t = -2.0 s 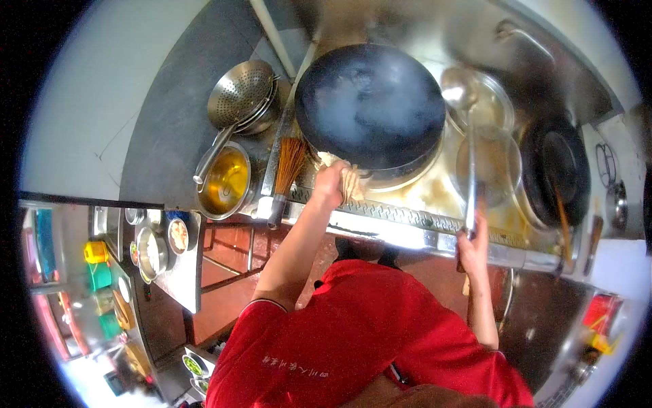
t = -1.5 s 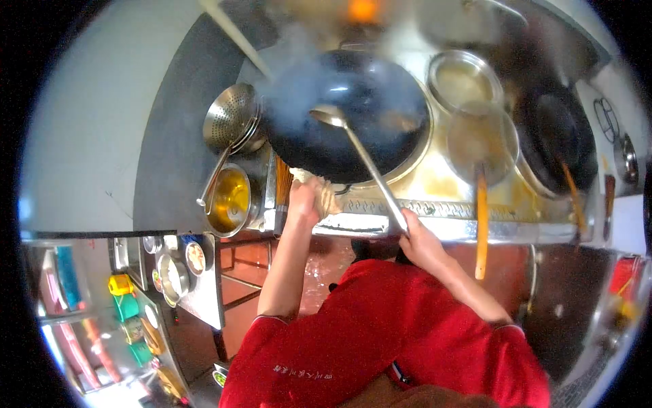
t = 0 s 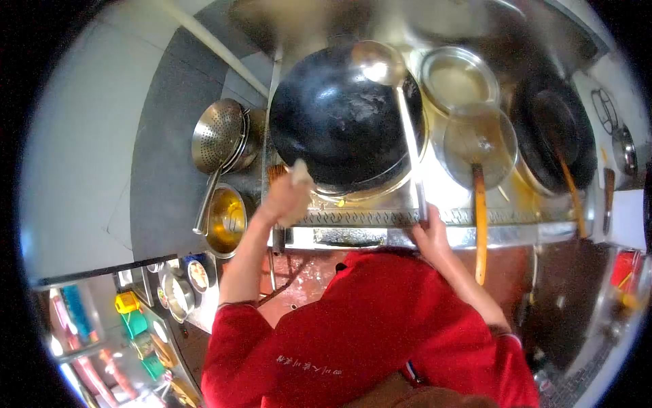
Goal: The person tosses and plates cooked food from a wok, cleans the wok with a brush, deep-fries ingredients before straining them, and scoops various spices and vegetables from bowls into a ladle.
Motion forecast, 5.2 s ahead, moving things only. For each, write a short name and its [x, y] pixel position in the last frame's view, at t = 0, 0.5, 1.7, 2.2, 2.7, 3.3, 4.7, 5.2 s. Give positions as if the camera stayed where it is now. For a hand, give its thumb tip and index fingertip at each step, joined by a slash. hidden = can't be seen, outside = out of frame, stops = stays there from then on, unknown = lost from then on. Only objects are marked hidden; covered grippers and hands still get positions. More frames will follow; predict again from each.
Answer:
long steel ladle: [399, 100] [473, 132] [365, 181] [268, 174] [223, 180] [214, 179] [282, 186] [288, 161]
beige cloth: [296, 192] [401, 109] [215, 280] [203, 208] [191, 195] [173, 201] [171, 215] [170, 221]
perforated steel strainer: [218, 137] [218, 137] [218, 137] [218, 137] [208, 134] [183, 130] [175, 138] [173, 142]
left hand: [303, 180]/[296, 177] [398, 95]/[400, 101] [212, 278]/[208, 269] [202, 217]/[197, 206] [193, 207]/[186, 195] [176, 215]/[168, 200] [176, 229]/[169, 215] [176, 236]/[168, 218]
right hand: [417, 224]/[423, 201] [432, 256]/[444, 242] [374, 278]/[378, 262] [308, 282]/[309, 262] [256, 273]/[259, 256] [225, 206]/[229, 200] [314, 232]/[316, 242] [312, 226]/[318, 200]

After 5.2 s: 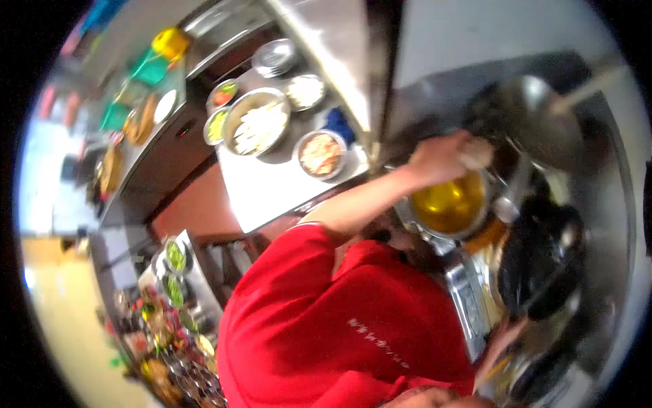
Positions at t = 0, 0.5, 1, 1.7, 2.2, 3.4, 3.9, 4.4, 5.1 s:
long steel ladle: [548, 280] [517, 203] [532, 241] [544, 290] [533, 208] [563, 269] [547, 214] [524, 204] [547, 286]
beige cloth: [476, 153] [478, 149] [481, 151] [482, 150] [481, 148] [459, 151] [481, 138] [486, 140] [469, 160]
perforated steel strainer: [538, 122] [543, 121] [543, 119] [547, 122] [544, 121] [540, 116] [542, 118] [544, 118] [521, 140]
left hand: [460, 170]/[464, 136] [465, 164]/[471, 132] [465, 166]/[470, 134] [466, 166]/[470, 136] [466, 162]/[472, 132] [467, 152]/[472, 127] [470, 159]/[475, 130] [479, 164]/[480, 126] [458, 170]/[466, 150]
right hand: [508, 315]/[526, 310] [501, 223]/[514, 213] [524, 228]/[519, 230] [519, 337]/[529, 329] [514, 248]/[526, 234] [535, 333]/[538, 322] [522, 265]/[536, 249] [527, 223]/[525, 230] [511, 338]/[522, 330]

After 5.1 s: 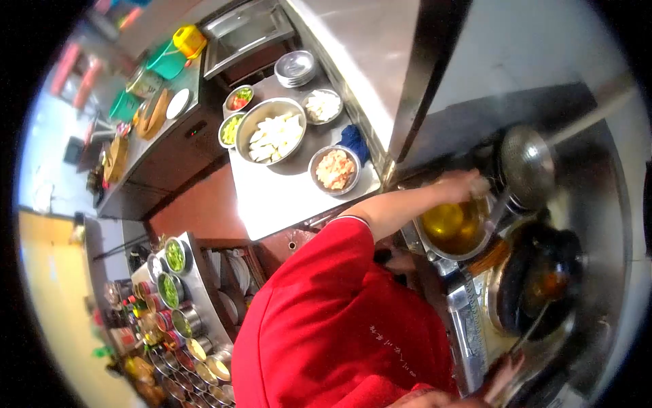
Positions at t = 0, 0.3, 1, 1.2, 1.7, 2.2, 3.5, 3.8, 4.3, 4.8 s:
long steel ladle: [545, 306] [530, 338] [517, 335] [527, 335] [518, 335] hidden [507, 336] [505, 340] [507, 339] [510, 337]
beige cloth: [478, 186] [453, 188] [259, 216] [246, 182] [238, 155] [242, 236] [290, 265] [285, 267] [321, 279] [370, 292]
steel bowl of yellow-green vegetable pieces: [231, 130] [231, 130] [231, 130] [231, 130] [230, 132] [232, 207] [273, 169] stops
left hand: [467, 194]/[476, 176] [438, 192]/[445, 178] [254, 200]/[261, 209] [238, 173]/[238, 168] [228, 144]/[232, 146] [234, 224]/[240, 222] [292, 244]/[297, 251] [295, 259]/[294, 257] [298, 254]/[301, 259] [372, 280]/[384, 281]
right hand: [509, 356]/[519, 348] [473, 375]/[491, 369] [471, 350]/[481, 349] [469, 346]/[480, 347] [471, 347]/[485, 349] [461, 346]/[479, 350] [450, 349]/[470, 352] [444, 351]/[466, 354] [444, 352]/[464, 356] [441, 362]/[463, 363]

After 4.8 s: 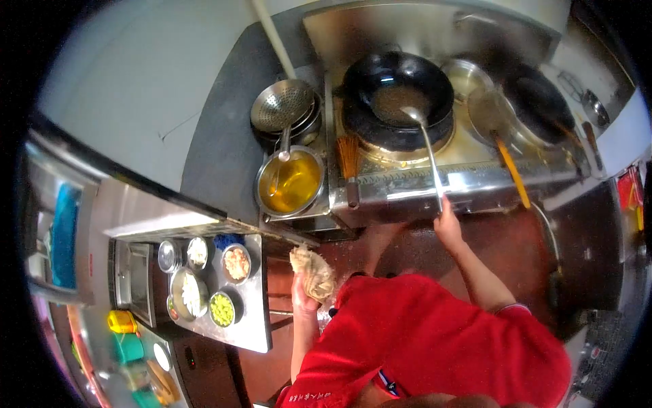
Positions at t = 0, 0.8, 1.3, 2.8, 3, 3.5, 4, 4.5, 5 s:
long steel ladle: [426, 138] [434, 132] [448, 124] [412, 109] [410, 108] [406, 118] [398, 129] [415, 98] [498, 68]
beige cloth: [314, 273] [397, 132] [422, 154] [439, 146] [438, 143] [439, 150] [439, 161] [451, 152] [410, 184]
mesh skimmer with wooden handle: [489, 112] [489, 112] [489, 112] [489, 112] [491, 119] [497, 74] [540, 86] stops
left hand: [300, 268]/[310, 258] [385, 116]/[398, 119] [418, 132]/[422, 137] [441, 144]/[430, 134] [441, 143]/[428, 133] [444, 148]/[426, 140] [439, 157]/[423, 149] [459, 144]/[453, 140] [411, 180]/[408, 174]
right hand: [439, 219]/[445, 194] [446, 213]/[454, 190] [460, 178]/[461, 162] [480, 170]/[482, 163] [519, 187]/[526, 181] [537, 152]/[541, 144] [570, 125]/[576, 116] [469, 177]/[466, 166] [516, 126]/[514, 123]

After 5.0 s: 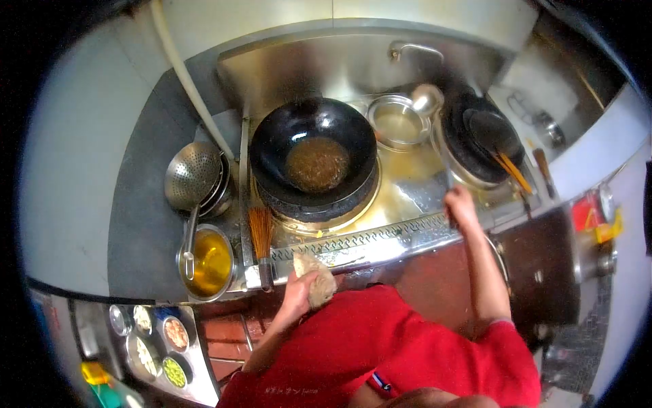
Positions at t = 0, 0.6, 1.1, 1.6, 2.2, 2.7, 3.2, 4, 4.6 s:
long steel ladle: [433, 122] [436, 103] [426, 144] [360, 189] [364, 183] [366, 183] [366, 185] [361, 196] [359, 209]
beige cloth: [317, 277] [320, 289] [326, 269] [282, 287] [321, 374] [303, 378] [339, 402] [315, 407] [299, 402]
left hand: [317, 274]/[315, 265] [312, 282]/[310, 279] [323, 263]/[321, 257] [288, 284]/[282, 277] [317, 370]/[319, 369] [306, 378]/[300, 379] [335, 400]/[335, 403] [311, 406]/[310, 406] [291, 399]/[290, 401]
right hand: [447, 198]/[446, 191] [435, 159]/[436, 154] [438, 235]/[441, 219] [400, 253]/[403, 237] [384, 238]/[389, 223] [387, 249]/[390, 239] [386, 252]/[389, 240] [377, 258]/[383, 246] [374, 271]/[381, 260]

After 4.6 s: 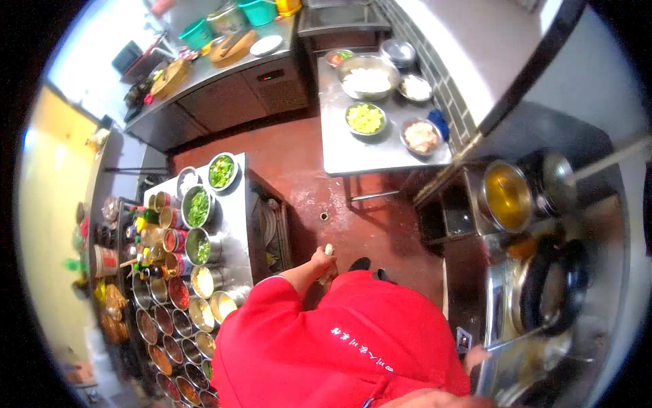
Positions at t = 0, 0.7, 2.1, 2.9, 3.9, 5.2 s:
long steel ladle: [532, 333] [531, 328] [550, 313] [554, 310] [549, 300] [543, 314]
beige cloth: [329, 263] [419, 171] [524, 282] [545, 275] [539, 275] [425, 142]
steel bowl of raw meat: [421, 136] [422, 137] [551, 280] [565, 283] [561, 273] [408, 36]
left hand: [336, 256]/[326, 251] [419, 150]/[425, 158] [539, 276]/[541, 276] [557, 272]/[557, 269] [551, 263]/[550, 264] [432, 124]/[434, 124]
right hand: [480, 346]/[486, 349] [483, 346]/[488, 349] [484, 360]/[489, 360] [518, 358]/[519, 356] [517, 371]/[522, 367] [500, 350]/[509, 349]

